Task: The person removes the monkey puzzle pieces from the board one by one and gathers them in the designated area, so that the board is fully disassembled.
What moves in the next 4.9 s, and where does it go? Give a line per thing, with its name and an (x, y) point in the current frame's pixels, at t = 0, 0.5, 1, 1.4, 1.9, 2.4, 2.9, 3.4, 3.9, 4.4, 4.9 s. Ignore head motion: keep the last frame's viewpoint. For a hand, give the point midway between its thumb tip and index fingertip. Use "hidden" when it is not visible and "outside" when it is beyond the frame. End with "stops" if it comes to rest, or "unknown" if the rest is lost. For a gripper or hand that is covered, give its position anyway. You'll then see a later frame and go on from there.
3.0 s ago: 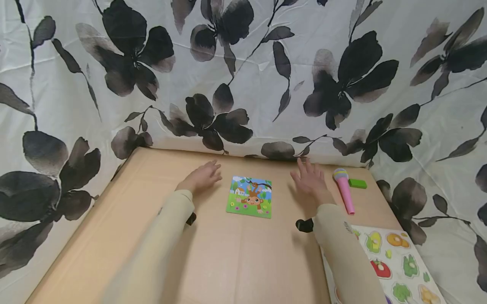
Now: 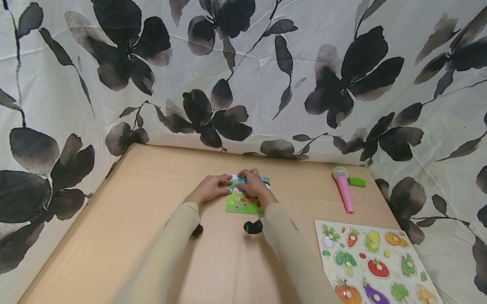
jigsaw piece with blue sky and green leaves: (239, 181) (239, 181) (238, 180) (237, 181) (244, 176) (264, 169) (279, 173) stops
right hand: (235, 181) (234, 180) (234, 180) (233, 183) (239, 175) (266, 167) (281, 173) (279, 174) stops

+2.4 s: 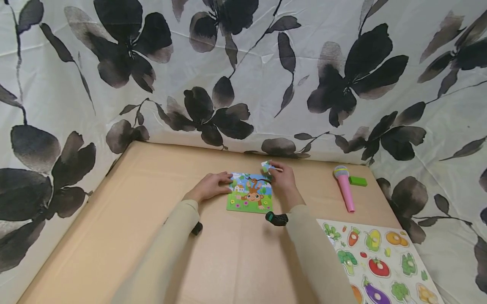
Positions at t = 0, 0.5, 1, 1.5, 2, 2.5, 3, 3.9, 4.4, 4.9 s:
jigsaw piece with blue sky and green leaves: (266, 167) (280, 172) stops
right hand: (268, 166) (282, 172) (280, 173) (280, 173) (279, 174) (279, 175) (279, 174) (246, 181) stops

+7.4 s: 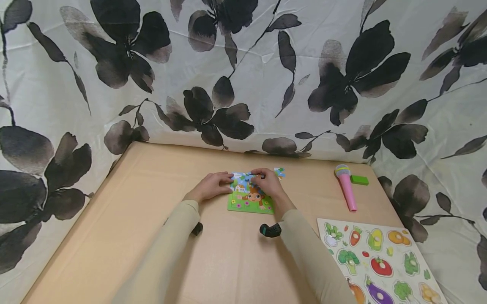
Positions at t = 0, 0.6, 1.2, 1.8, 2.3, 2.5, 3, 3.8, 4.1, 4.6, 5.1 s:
jigsaw piece with branch and monkey tail: (249, 178) (267, 165) (292, 173) stops
right hand: (250, 176) (267, 164) (296, 170) (298, 173) (298, 174) (298, 174) (298, 172) (262, 179) (259, 185) stops

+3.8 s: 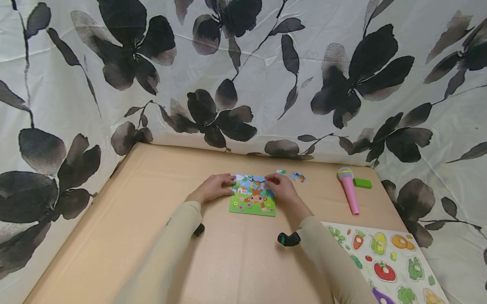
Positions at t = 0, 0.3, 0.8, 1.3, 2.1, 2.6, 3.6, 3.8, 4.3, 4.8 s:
blue jigsaw piece with dark branch: (263, 183) (263, 183) (263, 185) (263, 185) (264, 184) (266, 184) (270, 181) (276, 180) (301, 173) (318, 179)
right hand: (264, 181) (261, 187) (259, 189) (259, 189) (259, 186) (261, 185) (265, 181) (270, 179) (300, 172) (318, 179)

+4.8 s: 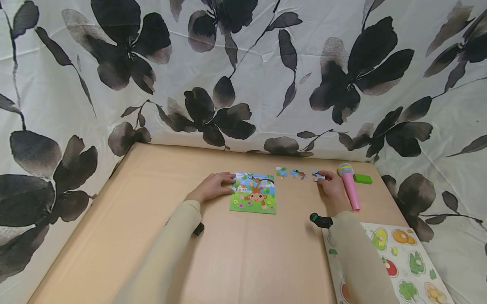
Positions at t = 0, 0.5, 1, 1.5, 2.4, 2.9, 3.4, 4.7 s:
right hand: (318, 177) (318, 177) (317, 178) (318, 177) (250, 184) (244, 188) stops

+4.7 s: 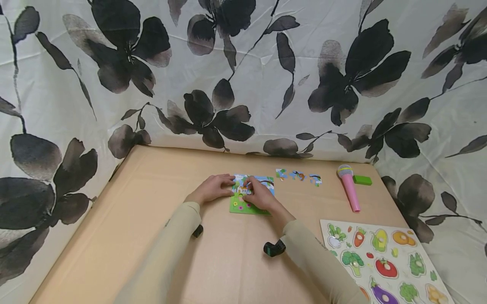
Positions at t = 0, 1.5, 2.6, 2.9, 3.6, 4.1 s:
jigsaw piece with small white house: (244, 191) (281, 179) stops
right hand: (241, 193) (282, 180) (283, 186) stops

